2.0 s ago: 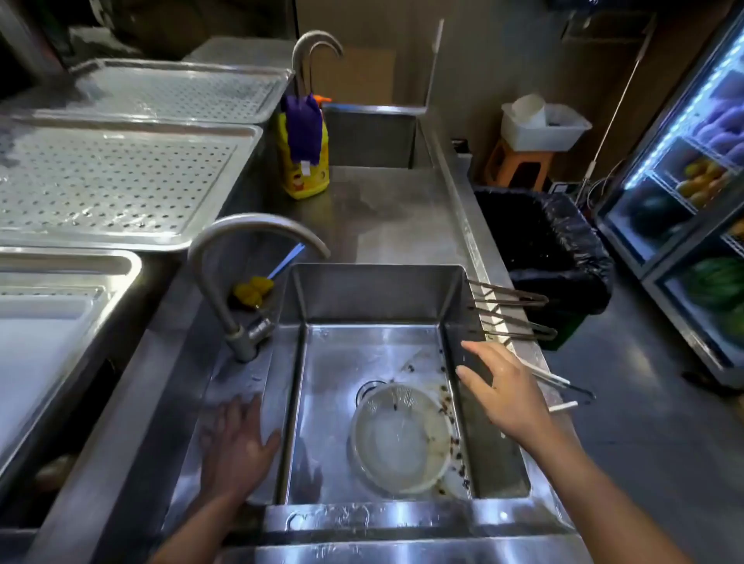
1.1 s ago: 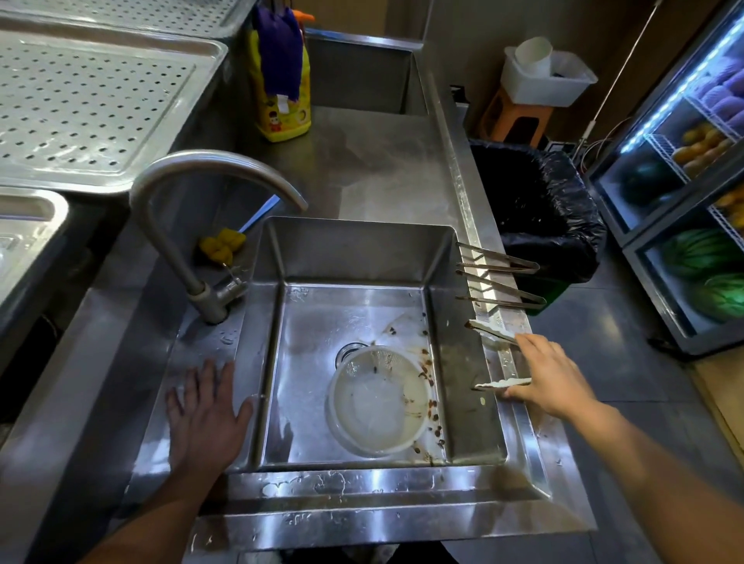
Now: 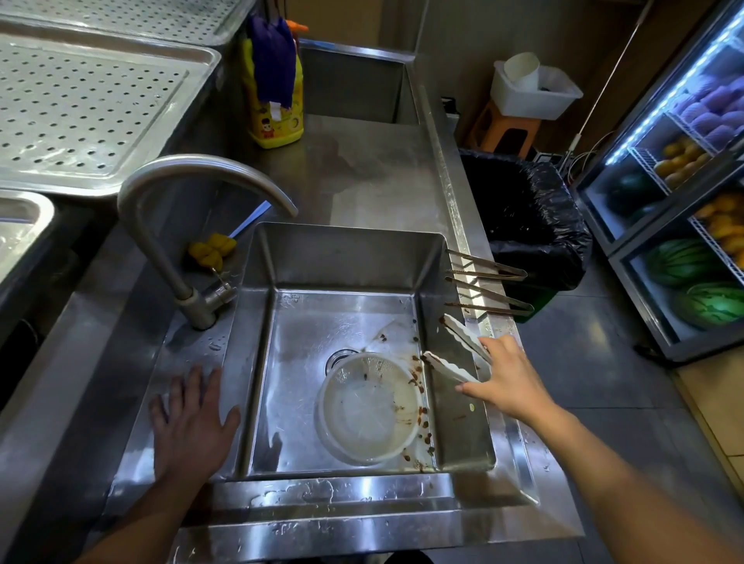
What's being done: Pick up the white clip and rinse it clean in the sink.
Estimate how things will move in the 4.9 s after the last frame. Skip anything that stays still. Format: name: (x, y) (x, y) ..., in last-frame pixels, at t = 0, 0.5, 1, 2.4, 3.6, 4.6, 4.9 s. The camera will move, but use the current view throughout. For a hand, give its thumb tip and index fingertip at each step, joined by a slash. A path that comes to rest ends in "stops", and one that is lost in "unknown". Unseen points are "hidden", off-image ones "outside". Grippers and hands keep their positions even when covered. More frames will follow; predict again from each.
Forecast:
white plastic tongs: (474, 359) (370, 351) (270, 340) (183, 338) (193, 335) (203, 337) (207, 338)
left hand: (238, 412)/(215, 378) (323, 396)/(308, 352) (293, 381)/(298, 348) (220, 380)/(221, 355) (229, 380)/(221, 363) (233, 387)/(232, 362) (243, 385)/(244, 362)
right hand: (455, 387)/(478, 340) (350, 339)/(361, 347) (273, 354)/(276, 344) (217, 270)/(216, 274) (223, 270)/(220, 273) (224, 277)/(226, 276) (286, 294)/(276, 298)

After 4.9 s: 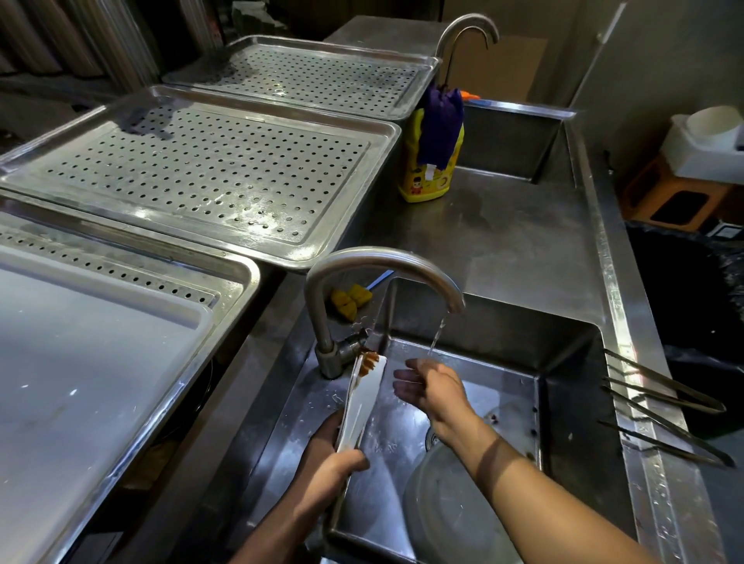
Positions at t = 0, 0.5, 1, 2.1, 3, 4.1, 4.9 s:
white plastic tongs: (353, 422) (385, 425) (394, 425) (392, 418) (406, 407) (404, 413) (380, 401)
left hand: (368, 469)/(372, 441) (397, 462)/(389, 431) (409, 459)/(394, 421) (421, 450)/(378, 399) (435, 434)/(402, 399) (425, 438)/(391, 395) (390, 441)/(361, 397)
right hand: (415, 366)/(404, 366) (400, 376)/(395, 385) (412, 384)/(410, 390) (430, 359)/(413, 361) (439, 342)/(422, 357) (443, 340)/(423, 347) (422, 357)/(410, 349)

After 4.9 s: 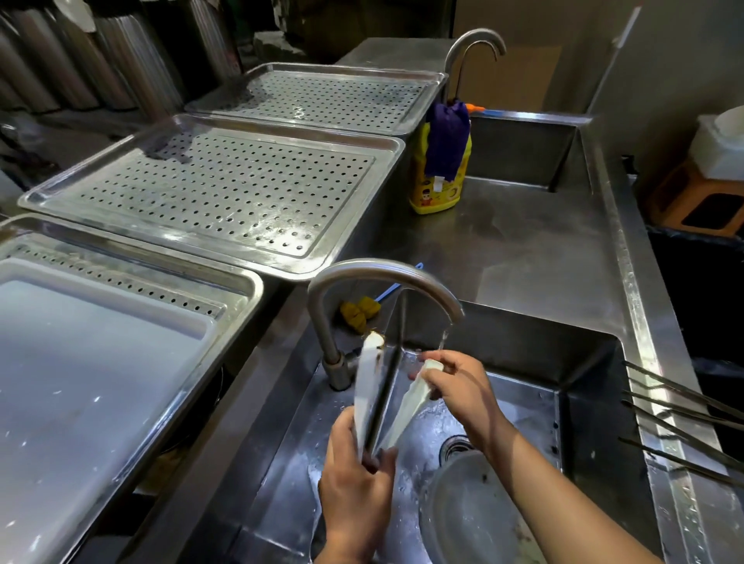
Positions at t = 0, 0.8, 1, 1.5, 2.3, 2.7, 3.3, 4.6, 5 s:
white plastic tongs: (384, 413) (402, 397) (411, 391) (414, 415) (427, 430) (429, 430) (434, 415) (405, 385) (403, 391)
left hand: (393, 454)/(363, 408) (407, 419)/(389, 408) (419, 414)/(399, 403) (414, 417)/(421, 420) (426, 436)/(438, 447) (431, 439)/(443, 445) (436, 474)/(437, 408) (408, 431)/(420, 414) (405, 438)/(418, 430)
right hand: (426, 368)/(414, 360) (432, 352)/(438, 332) (455, 336)/(452, 329) (491, 326)/(468, 340) (424, 377)/(415, 378) (425, 380)/(421, 381) (423, 374)/(438, 376) (416, 389)/(414, 389) (426, 364)/(416, 361)

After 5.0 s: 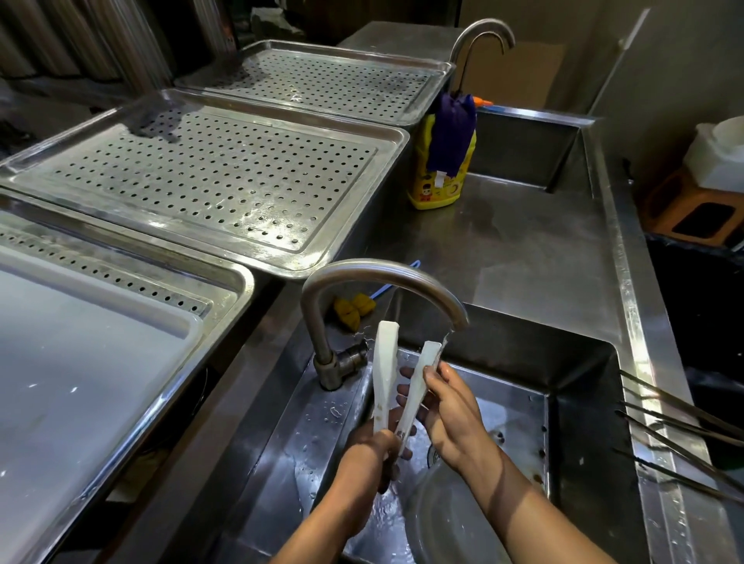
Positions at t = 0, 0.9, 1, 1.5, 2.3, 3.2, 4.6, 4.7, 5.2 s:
white plastic tongs: (398, 395) (396, 409) (393, 397) (397, 407) (402, 404) (396, 412) (400, 384) (404, 383) (409, 385)
left hand: (398, 446)/(411, 436) (424, 441)/(413, 433) (424, 432)/(410, 421) (425, 447)/(420, 436) (434, 442)/(421, 439) (425, 441)/(426, 450) (397, 422)/(393, 402) (404, 420)/(401, 397) (431, 430)/(415, 432)
right hand: (422, 368)/(412, 365) (432, 350)/(412, 359) (434, 338)/(407, 343) (439, 326)/(417, 333) (462, 326)/(423, 342) (421, 346)/(405, 337) (438, 362)/(436, 340) (443, 356)/(444, 334) (450, 370)/(456, 351)

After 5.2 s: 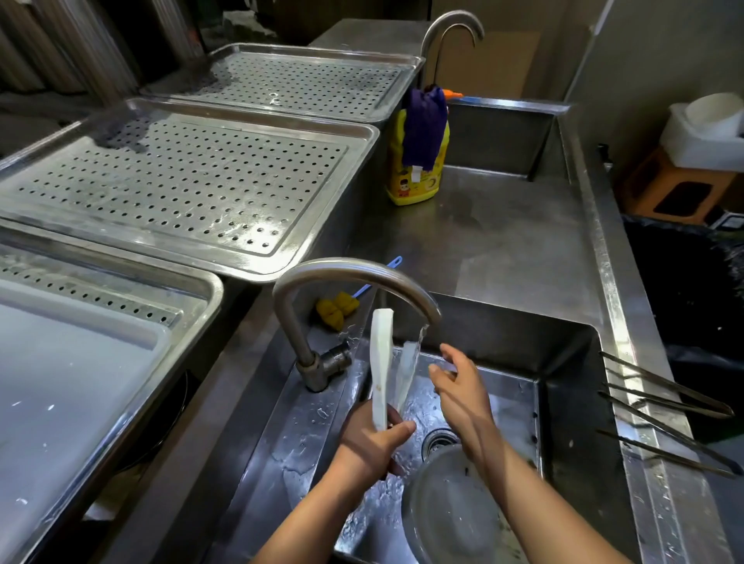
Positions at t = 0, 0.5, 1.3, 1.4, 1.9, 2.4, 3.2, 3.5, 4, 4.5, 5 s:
white plastic tongs: (391, 381) (407, 390) (405, 392) (401, 381) (406, 380) (429, 388) (415, 366) (387, 347) (437, 355) (389, 348) (430, 369)
left hand: (415, 425)/(399, 428) (420, 439)/(423, 432) (403, 431)/(397, 428) (401, 422)/(395, 420) (405, 408)/(415, 403) (417, 372)/(438, 384) (385, 314)/(386, 317) (370, 335)/(365, 312) (409, 349)/(406, 327) (376, 333)/(375, 321) (425, 326)/(428, 328)
right hand: (433, 364)/(438, 344) (405, 375)/(407, 370) (390, 379)/(393, 358) (384, 378)/(386, 365) (397, 370)/(394, 355) (431, 402)/(442, 381) (406, 368)/(399, 371) (388, 327)/(380, 343) (433, 347)/(429, 356) (387, 341)/(382, 352) (420, 360)/(422, 364)

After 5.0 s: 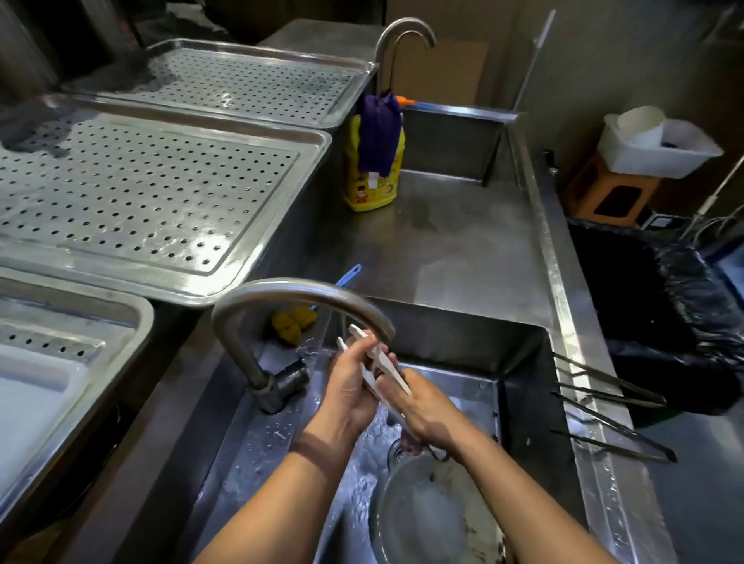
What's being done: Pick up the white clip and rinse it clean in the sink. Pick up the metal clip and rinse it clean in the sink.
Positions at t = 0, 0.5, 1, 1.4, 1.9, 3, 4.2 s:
white plastic tongs: (387, 384) (391, 394) (356, 360) (365, 380) (362, 421) (433, 525) outside
metal tongs: (614, 433) (614, 433) (614, 433) (614, 433) (614, 433) (614, 433) (597, 427)
left hand: (381, 340)/(384, 342) (375, 303)/(378, 326) (334, 396)/(345, 387) (285, 488)/(286, 453) (280, 495)/(284, 452) (283, 484)/(280, 447) (288, 477)/(280, 448)
right hand: (376, 377)/(380, 379) (385, 430)/(386, 408) (339, 403)/(341, 369) (348, 376)/(343, 376) (350, 430)/(356, 432) (420, 546)/(461, 532) (588, 454)/(626, 413)

